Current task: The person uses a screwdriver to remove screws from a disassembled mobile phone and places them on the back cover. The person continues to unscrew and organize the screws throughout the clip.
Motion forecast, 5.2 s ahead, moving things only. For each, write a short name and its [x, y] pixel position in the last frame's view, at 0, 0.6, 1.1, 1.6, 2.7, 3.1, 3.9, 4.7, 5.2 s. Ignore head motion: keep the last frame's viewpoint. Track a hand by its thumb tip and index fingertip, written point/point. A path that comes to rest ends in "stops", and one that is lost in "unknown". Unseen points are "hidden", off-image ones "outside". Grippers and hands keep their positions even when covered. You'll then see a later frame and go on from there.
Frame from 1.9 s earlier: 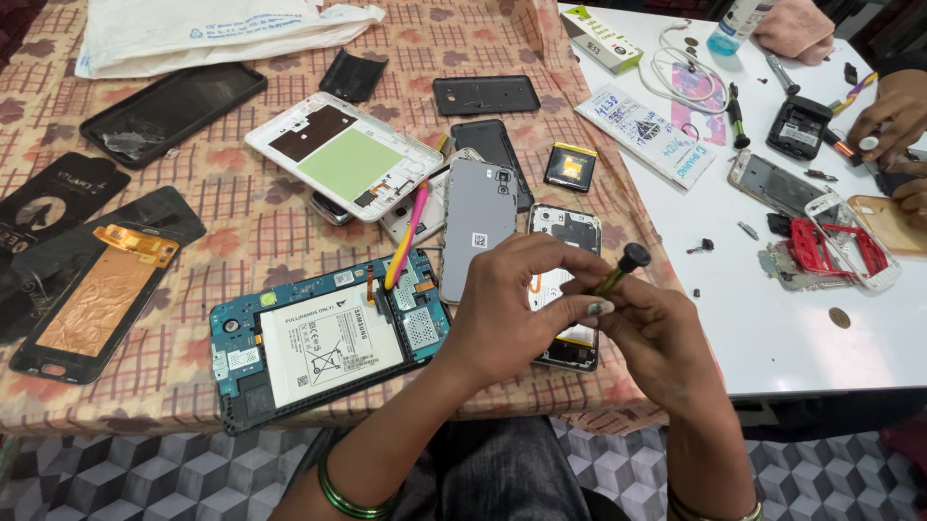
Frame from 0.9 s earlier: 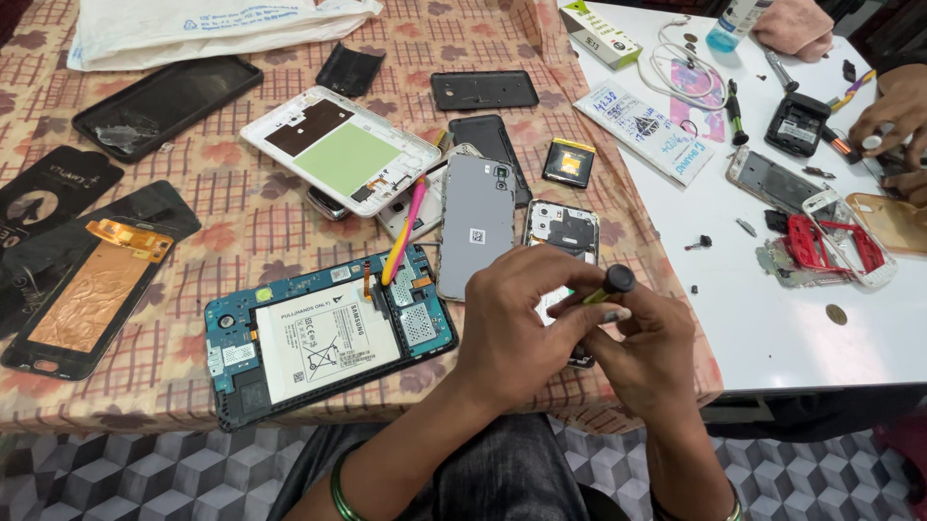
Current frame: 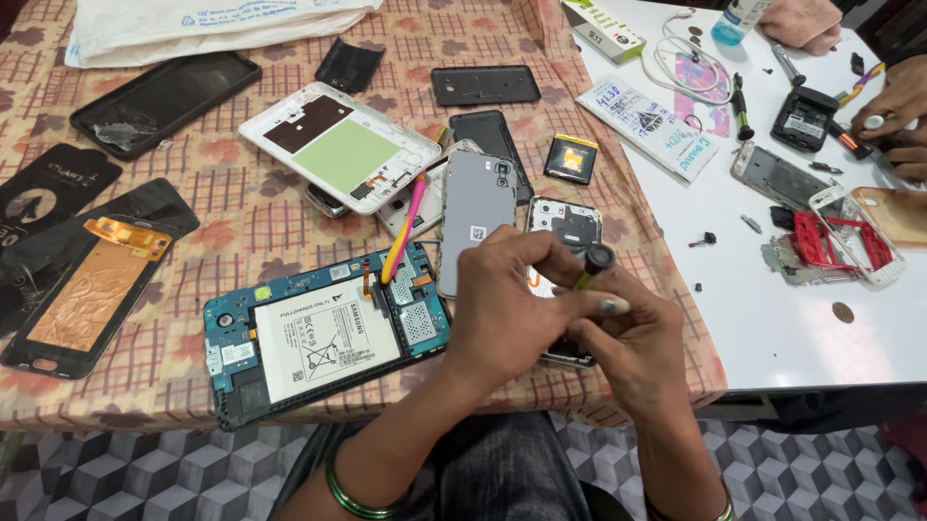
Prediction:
black and green precision screwdriver: [584, 282] [591, 283] [590, 282] [595, 275] [611, 287] [604, 297] [614, 289] [634, 289] [631, 294]
left hand: [603, 299]/[578, 276] [586, 296]/[593, 262] [576, 285]/[604, 244] [593, 292]/[595, 259] [631, 304]/[606, 282] [593, 283]/[631, 256] [624, 306]/[618, 268] [473, 309]/[465, 284] [472, 311]/[461, 291]
right hand: [573, 321]/[575, 305] [577, 325]/[567, 289] [587, 305]/[580, 287] [587, 305]/[588, 278] [581, 317]/[594, 302] [582, 322]/[580, 305] [582, 323]/[572, 293] [596, 301]/[586, 305] [592, 307]/[583, 309]

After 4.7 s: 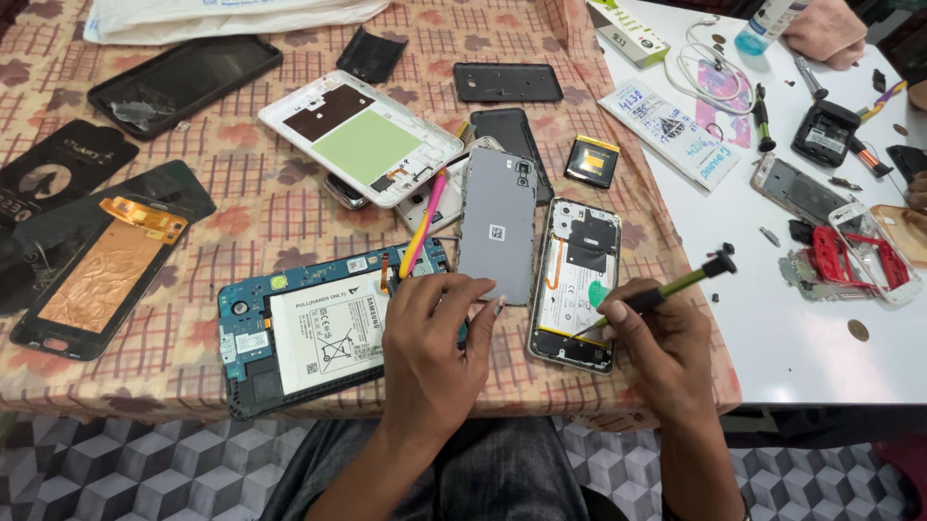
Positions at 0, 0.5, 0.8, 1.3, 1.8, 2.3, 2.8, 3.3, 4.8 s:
black and green precision screwdriver: [655, 297] [650, 302] [647, 302] [646, 302] [650, 299] [631, 304] [613, 284] [626, 290] [569, 299]
left hand: [493, 309]/[486, 284] [491, 311]/[482, 290] [492, 311]/[482, 291] [489, 313]/[480, 292] [490, 313]/[480, 291] [539, 315]/[536, 271] [618, 294]/[631, 258] [609, 291]/[642, 260] [488, 308]/[488, 236]
right hand: [615, 306]/[604, 311] [610, 312]/[601, 313] [605, 314]/[597, 314] [605, 320]/[599, 315] [607, 317]/[602, 313] [593, 329]/[585, 317] [603, 324]/[600, 296] [611, 319]/[614, 294] [541, 298]/[530, 264]

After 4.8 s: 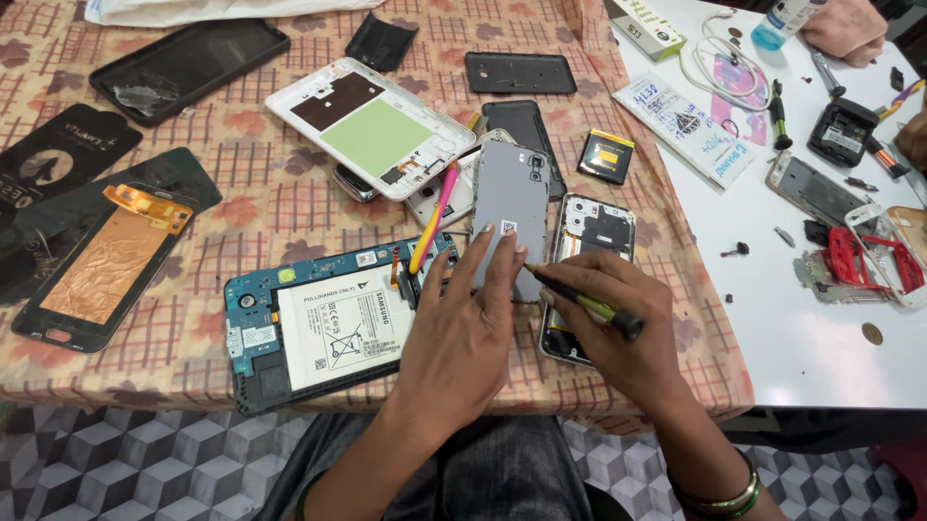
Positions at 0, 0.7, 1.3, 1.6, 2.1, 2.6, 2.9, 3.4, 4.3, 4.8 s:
black and green precision screwdriver: [584, 300] [672, 302] [639, 321] [635, 319] [593, 281] [622, 272] [616, 270] [603, 279] [600, 277] [599, 284]
left hand: [500, 307]/[503, 233] [490, 310]/[495, 236] [528, 350]/[525, 332] [525, 349]/[523, 330] [596, 294]/[613, 245] [638, 282]/[625, 254] [627, 277]/[633, 243] [608, 285]/[619, 254] [602, 291]/[597, 263] [590, 279]/[610, 250]
right hand: [554, 298]/[545, 263] [642, 305]/[627, 293] [606, 323]/[597, 312] [604, 320]/[591, 313] [579, 317]/[572, 306] [586, 308]/[587, 286] [591, 308]/[585, 297] [573, 322]/[572, 305] [573, 324]/[575, 292] [588, 317]/[575, 297]

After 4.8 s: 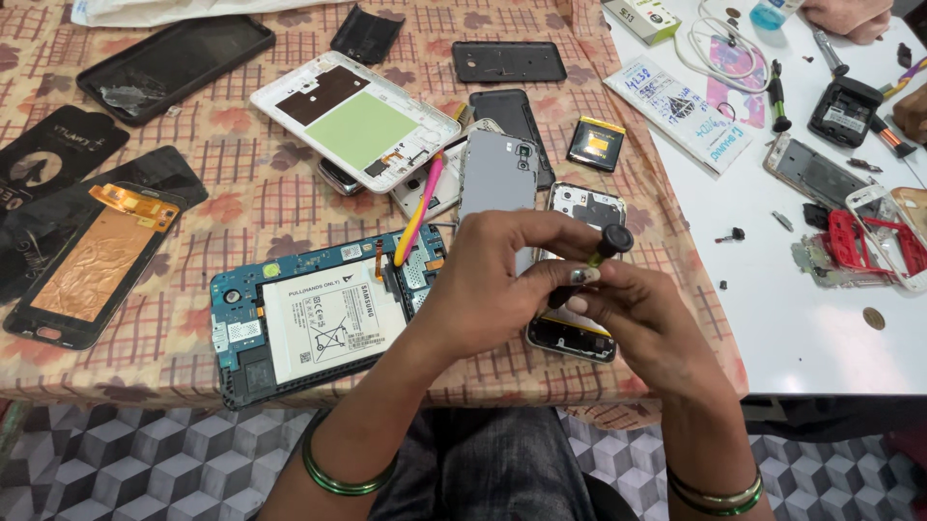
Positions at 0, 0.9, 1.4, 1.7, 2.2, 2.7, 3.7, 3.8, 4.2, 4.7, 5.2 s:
black and green precision screwdriver: [585, 272] [597, 271] [589, 269] [582, 273] [601, 280] [633, 316] [550, 325] [552, 327] [560, 311] [596, 299] [562, 305]
left hand: [573, 267]/[593, 237] [598, 283]/[602, 245] [596, 290]/[587, 251] [579, 279]/[590, 242] [615, 307]/[593, 270] [548, 271]/[513, 253] [478, 302]/[474, 269] [483, 303]/[476, 270] [482, 303]/[492, 263] [471, 304]/[488, 257] [483, 298]/[500, 249]
right hand: [577, 306]/[564, 286] [583, 296]/[581, 259] [582, 298]/[582, 277] [572, 306]/[567, 291] [565, 307]/[578, 298] [576, 329]/[583, 314] [532, 322]/[519, 282] [534, 323]/[519, 284] [540, 312]/[523, 272] [560, 294]/[556, 270] [540, 305]/[529, 264]

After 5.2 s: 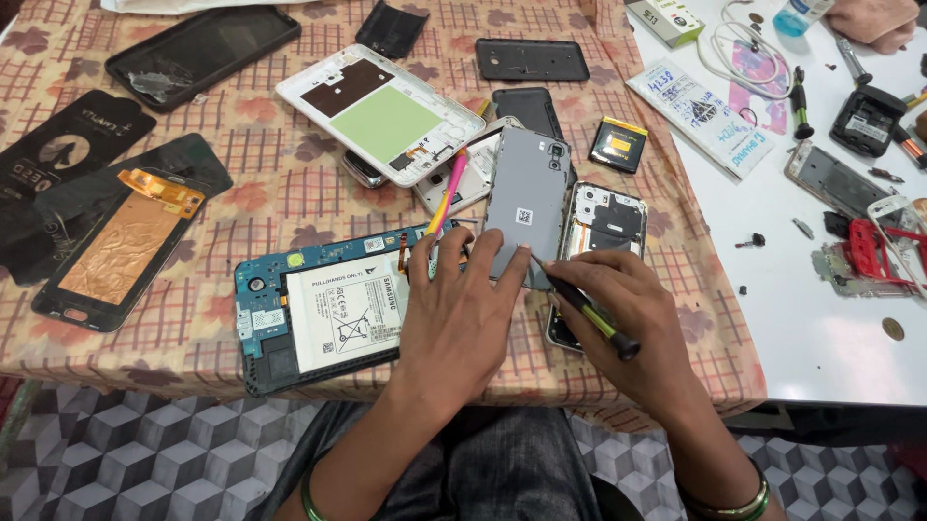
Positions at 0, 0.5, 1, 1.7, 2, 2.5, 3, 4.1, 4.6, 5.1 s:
black and green precision screwdriver: [582, 305] [667, 278] [669, 294] [640, 308] [616, 278] [627, 279] [616, 273] [611, 282] [618, 295] [621, 298]
left hand: [502, 296]/[521, 248] [494, 298]/[516, 250] [489, 290]/[497, 249] [502, 289]/[508, 260] [593, 300]/[619, 247] [615, 279]/[626, 246] [611, 285]/[645, 237] [614, 295]/[623, 255] [614, 300]/[634, 266] [612, 302]/[646, 265]
right hand: [560, 304]/[551, 263] [626, 274]/[619, 258] [636, 297]/[621, 293] [596, 313]/[594, 308] [586, 310]/[596, 298] [593, 305]/[598, 274] [604, 306]/[591, 294] [594, 331]/[593, 293] [610, 315]/[609, 316] [615, 326]/[613, 304]

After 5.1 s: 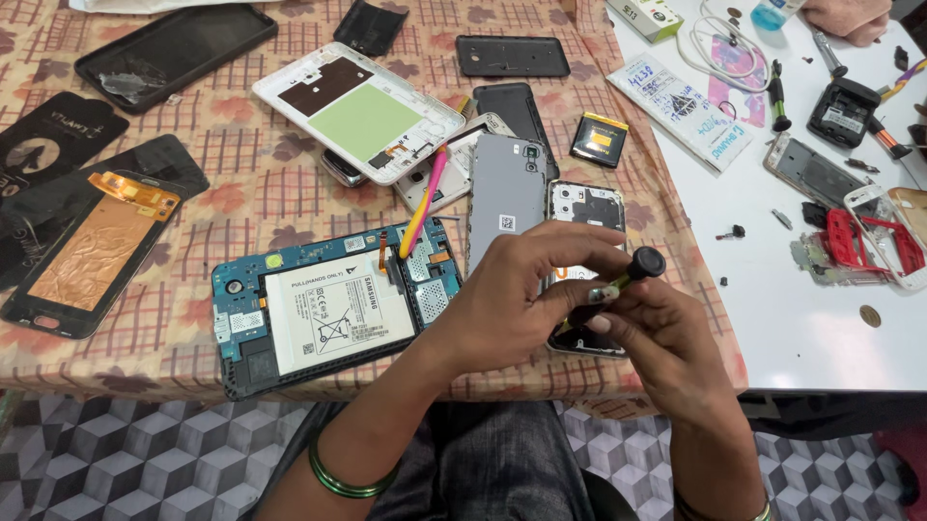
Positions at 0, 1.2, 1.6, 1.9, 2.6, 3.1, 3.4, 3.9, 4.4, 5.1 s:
black and green precision screwdriver: [605, 292] [626, 294] [650, 295] [646, 282] [568, 319] [724, 325] [736, 342] [712, 348] [696, 337] [676, 301]
left hand: [595, 296]/[627, 259] [643, 316]/[624, 276] [579, 267]/[557, 243] [486, 238]/[488, 216] [483, 295]/[492, 246] [473, 294]/[490, 250] [493, 309]/[505, 260] [569, 353]/[572, 338] [581, 349]/[584, 325] [685, 312]/[697, 283]
right hand: [601, 321]/[599, 300] [588, 320]/[588, 301] [608, 306]/[607, 303] [604, 284]/[604, 269] [549, 321]/[535, 277] [677, 310]/[688, 286] [675, 341]/[676, 327] [661, 351]/[658, 333] [661, 348]/[652, 322] [638, 346]/[644, 314]

